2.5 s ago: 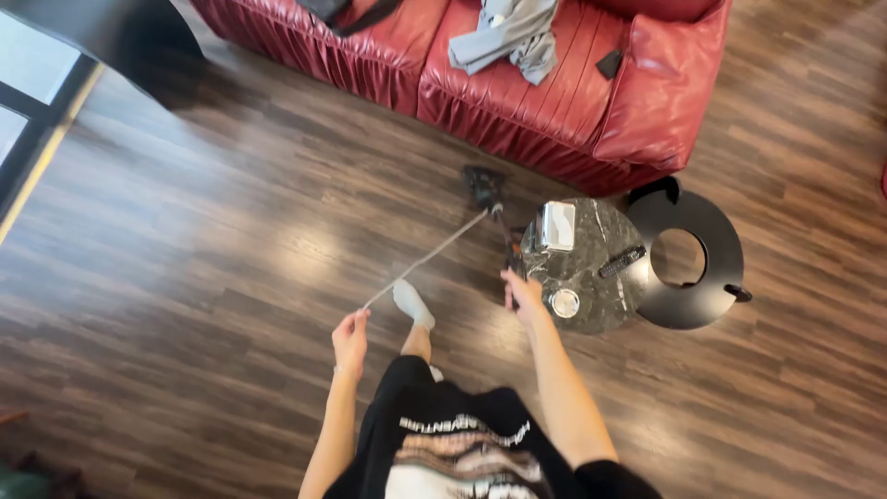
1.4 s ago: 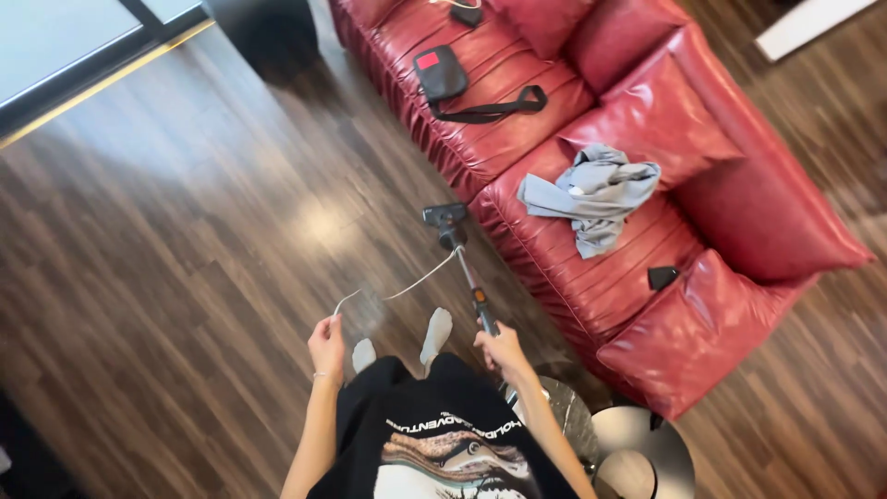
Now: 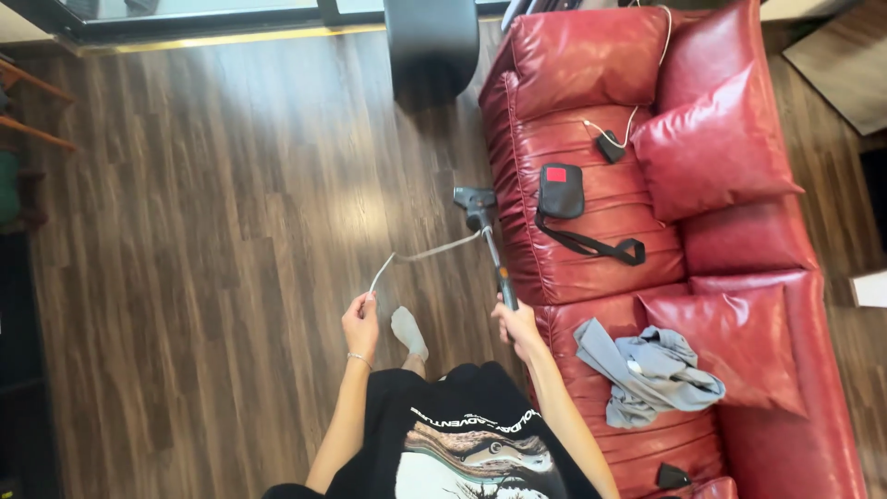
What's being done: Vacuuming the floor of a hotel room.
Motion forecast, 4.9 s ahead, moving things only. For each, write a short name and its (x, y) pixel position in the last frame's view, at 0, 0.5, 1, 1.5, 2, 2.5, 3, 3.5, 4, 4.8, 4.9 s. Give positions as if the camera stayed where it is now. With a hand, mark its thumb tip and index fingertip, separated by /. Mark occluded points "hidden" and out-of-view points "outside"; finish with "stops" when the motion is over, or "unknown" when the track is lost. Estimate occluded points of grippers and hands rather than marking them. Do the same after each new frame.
black stick vacuum cleaner: (488, 236) (480, 203) (473, 121) (488, 122) (501, 148) (441, 176) (377, 234) (346, 244) (310, 235) (200, 362) (168, 366)
white vacuum power cord: (394, 256) (387, 249) (426, 221) (425, 210) (416, 222) (391, 276) (321, 329) (299, 330) (300, 331) (170, 433) (151, 442)
left hand: (371, 296)/(374, 294) (370, 288)/(374, 285) (418, 274)/(418, 275) (419, 253)/(417, 252) (407, 258)/(406, 257) (375, 321)/(379, 318) (309, 383)/(314, 380) (305, 383)/(309, 378) (299, 373)/(302, 369) (162, 440)/(171, 431) (146, 451)/(158, 442)
right hand: (495, 312)/(497, 297) (512, 272)/(513, 265) (490, 182)/(491, 179) (509, 186)/(510, 186) (518, 219)/(519, 214) (463, 237)/(465, 228) (424, 295)/(423, 286) (394, 308)/(391, 300) (376, 281)/(376, 274) (282, 365)/(293, 358) (249, 365)/(257, 358)

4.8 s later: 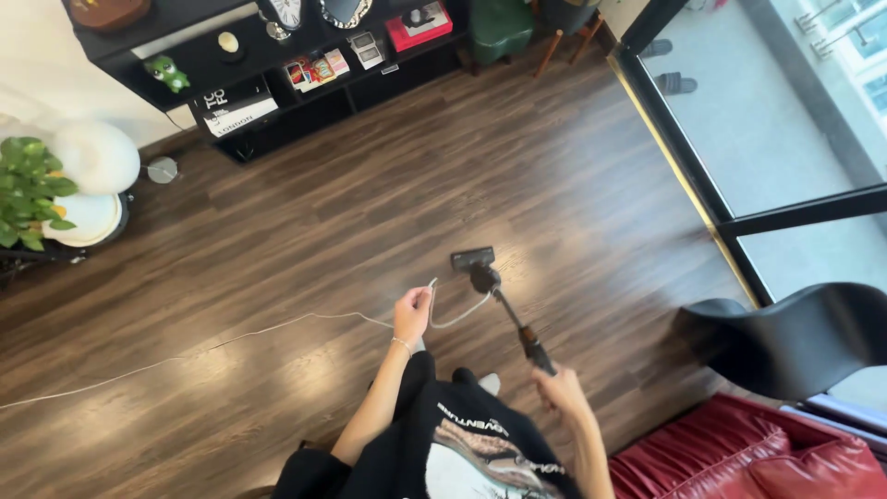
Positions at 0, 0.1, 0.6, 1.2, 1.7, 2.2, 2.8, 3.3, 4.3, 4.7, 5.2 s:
black stick vacuum cleaner: (499, 297) (490, 274) (468, 160) (489, 56) (510, 41) (533, 22) outside (643, 7) (678, 10) (696, 10) (685, 34)
white vacuum power cord: (431, 291) (418, 277) (399, 212) (428, 110) (460, 65) (459, 12) (521, 2) (556, 3) outside outside (607, 4)
left hand: (428, 290)/(429, 288) (414, 279)/(416, 280) (384, 235)/(387, 240) (416, 145)/(416, 150) (442, 85)/(441, 91) (449, 32)/(452, 45) (495, 29)/(496, 40) (544, 26)/(544, 37) (580, 2)/(578, 12) outside/(593, 4) outside/(590, 9)
right hand: (531, 377)/(533, 379) (523, 349)/(521, 347) (483, 226)/(484, 223) (496, 118)/(499, 122) (502, 101)/(502, 104) (517, 70)/(516, 73) (580, 42)/(579, 49) (623, 52)/(623, 58) (636, 41)/(635, 47) (648, 35)/(647, 39) (638, 40)/(637, 45)

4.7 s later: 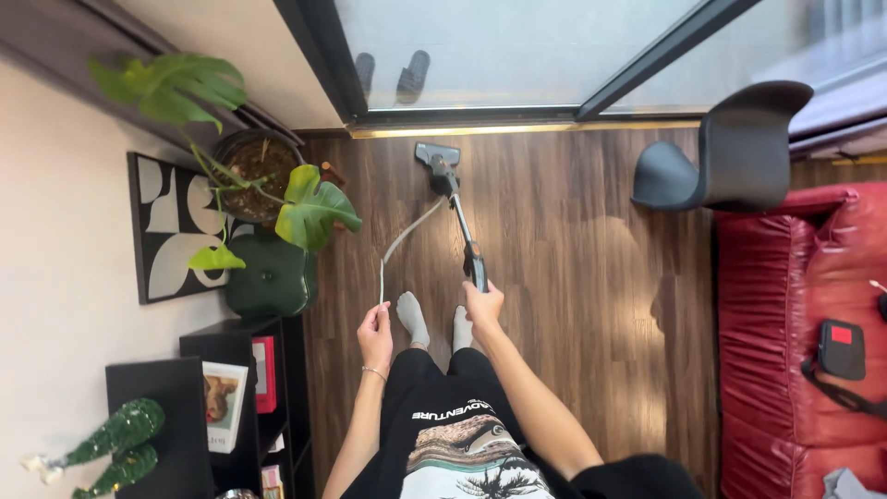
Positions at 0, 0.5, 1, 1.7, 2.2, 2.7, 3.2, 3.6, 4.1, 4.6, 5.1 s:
black stick vacuum cleaner: (456, 205) (487, 249) (532, 202) (605, 252) (696, 215) (728, 160) (720, 129) (692, 142) (634, 186) (671, 156) (707, 158)
white vacuum power cord: (384, 262) (389, 275) (433, 236) (490, 243) (593, 218) (665, 178) (677, 147) (668, 159) (614, 206) (651, 175) (684, 178)
black curved plastic chair: (728, 155) (728, 155) (728, 155) (728, 155) (728, 155) (728, 155) (728, 155) (728, 155) (728, 153) (730, 190) (708, 275)
left hand: (383, 308)/(389, 303) (380, 301)/(387, 298) (388, 298)/(394, 297) (475, 277)/(468, 268) (570, 259)/(560, 250) (672, 215)/(652, 208) (696, 189)/(686, 199) (700, 223)/(683, 228) (659, 284)/(642, 276) (691, 244)/(671, 231) (710, 238)/(695, 235)
right hand: (465, 284)/(470, 287) (478, 319)/(485, 327) (516, 269)/(519, 272) (576, 310)/(578, 315) (656, 266)/(658, 263) (702, 215)/(690, 218) (715, 187)/(698, 200) (773, 122)/(781, 114) (745, 105)/(747, 87) (744, 164)/(739, 166) (760, 263)/(741, 254)

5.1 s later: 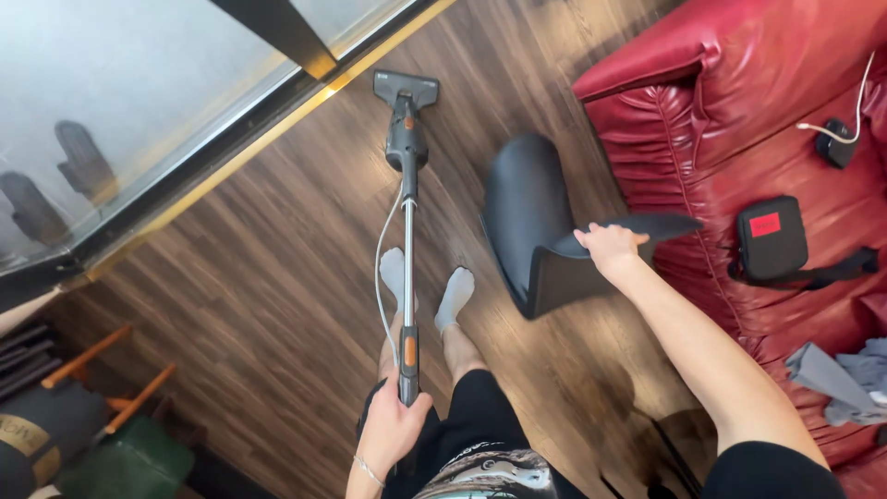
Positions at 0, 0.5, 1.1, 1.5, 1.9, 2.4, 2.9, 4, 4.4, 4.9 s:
black stick vacuum cleaner: (409, 201) (487, 244) (545, 243) (573, 291) (572, 289) (622, 288) (588, 307) (463, 319) (541, 160) (646, 1)
white vacuum power cord: (378, 270) (434, 301) (488, 291) (521, 329) (519, 354) (487, 309) (447, 309) (334, 311) (640, 349) (640, 349)
black curved plastic chair: (565, 243) (590, 313) (608, 307) stops
left hand: (423, 396)/(412, 381) (456, 440)/(443, 406) (492, 404)/(476, 388) (509, 447)/(498, 400) (495, 447)/(490, 398) (390, 362)/(386, 363) (368, 363)/(366, 362) (325, 356)/(323, 352) (324, 352)/(327, 345) (380, 293)/(380, 288)
right hand: (599, 242)/(578, 229) (628, 302)/(623, 297) (551, 305)/(549, 300) (499, 390)/(479, 388) (506, 358)/(487, 364) (583, 343)/(565, 361) (544, 360)/(523, 374) (480, 415)/(474, 429) (541, 255)/(526, 274) (604, 137)/(578, 163)

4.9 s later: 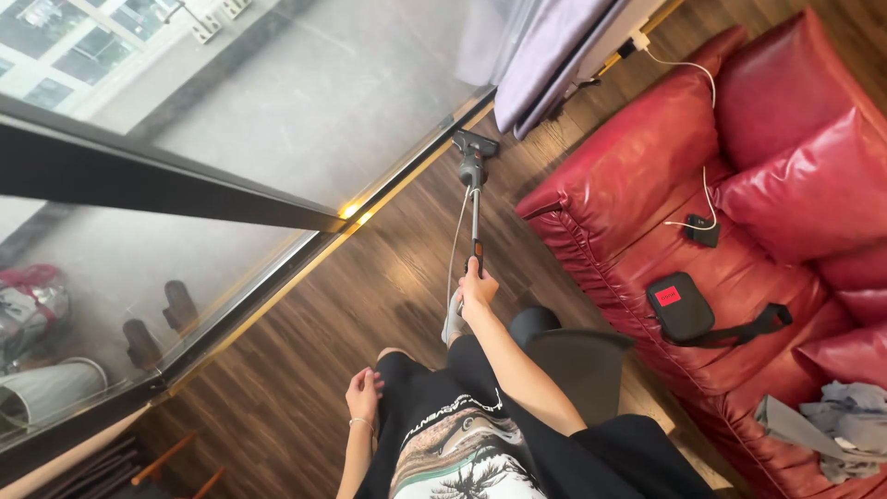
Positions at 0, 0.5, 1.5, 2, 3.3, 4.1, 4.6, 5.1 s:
black stick vacuum cleaner: (475, 194) (479, 185) (496, 151) (538, 134) (551, 134) (515, 140) (493, 141) (485, 181)
left hand: (369, 369)/(371, 366) (354, 300)/(356, 297) (349, 230)/(354, 231) (365, 229)/(368, 231) (432, 202)/(434, 205) (406, 213)/(411, 215) (398, 216)/(403, 217) (420, 236)/(425, 236)
right hand: (473, 258)/(465, 273) (466, 256)/(459, 267) (457, 204)/(443, 209) (507, 181)/(495, 189) (513, 188)/(503, 195) (485, 200)/(477, 210) (459, 204)/(454, 212) (449, 246)/(439, 251)

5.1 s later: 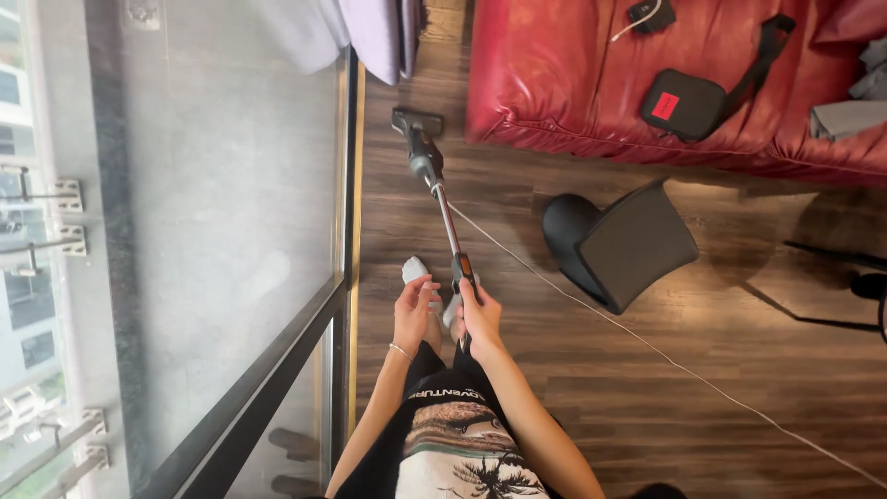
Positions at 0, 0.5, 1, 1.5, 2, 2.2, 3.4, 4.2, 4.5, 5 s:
black stick vacuum cleaner: (439, 191) (496, 262) (555, 287) (545, 340) (542, 380) (560, 379) (615, 263) (627, 314) (620, 315) (627, 324)
black curved plastic chair: (624, 247) (624, 247) (624, 247) (624, 247) (624, 247) (624, 247) (624, 247) (624, 247) (626, 230) (590, 210)
left hand: (428, 285)/(431, 277) (461, 320)/(464, 313) (471, 388)/(473, 378) (478, 389)/(480, 377) (544, 418)/(549, 409) (554, 412)/(560, 403) (618, 283)/(605, 281) (611, 305)/(619, 291) (616, 222)/(598, 194) (596, 233)/(616, 210)
right hand: (462, 280)/(457, 289) (510, 356)/(502, 356) (547, 351)/(540, 352) (541, 410)/(529, 414) (541, 428)/(531, 425) (560, 427)/(548, 421) (601, 220)/(616, 203) (616, 308)/(626, 297) (620, 306)/(615, 314) (640, 334)/(633, 342)

